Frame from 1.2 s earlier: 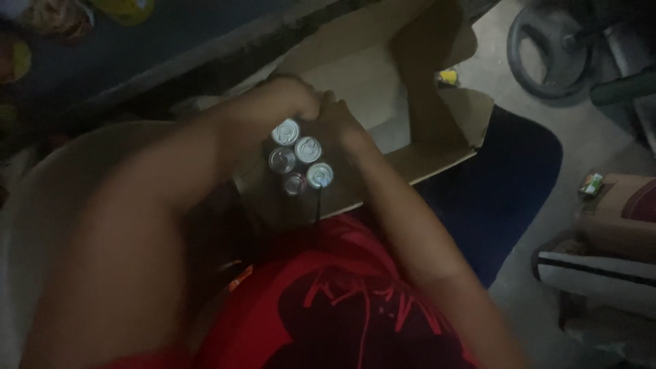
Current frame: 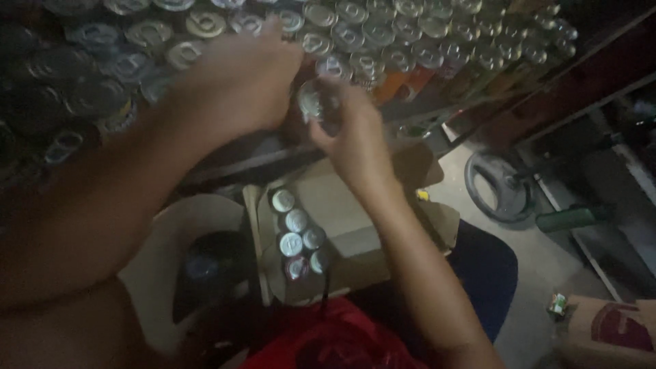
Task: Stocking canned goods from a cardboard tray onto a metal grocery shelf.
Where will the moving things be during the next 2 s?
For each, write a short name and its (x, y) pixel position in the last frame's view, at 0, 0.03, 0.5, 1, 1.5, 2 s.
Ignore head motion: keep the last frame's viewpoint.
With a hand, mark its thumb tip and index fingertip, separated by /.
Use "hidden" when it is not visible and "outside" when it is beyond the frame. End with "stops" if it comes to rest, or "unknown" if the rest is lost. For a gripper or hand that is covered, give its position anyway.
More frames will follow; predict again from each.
red-labeled pull-tab can: (318, 106) (311, 105) (302, 92) (296, 86) hidden hidden
left hand: (279, 97)/(285, 71) (275, 100)/(284, 73) (268, 95)/(289, 36) (279, 81)/(281, 68) (315, 205)/(311, 197) (315, 243)/(324, 221)
right hand: (318, 116)/(328, 76) (313, 117)/(322, 80) (304, 127)/(308, 100) (311, 132)/(316, 110) (341, 225)/(341, 217) (309, 263)/(317, 251)

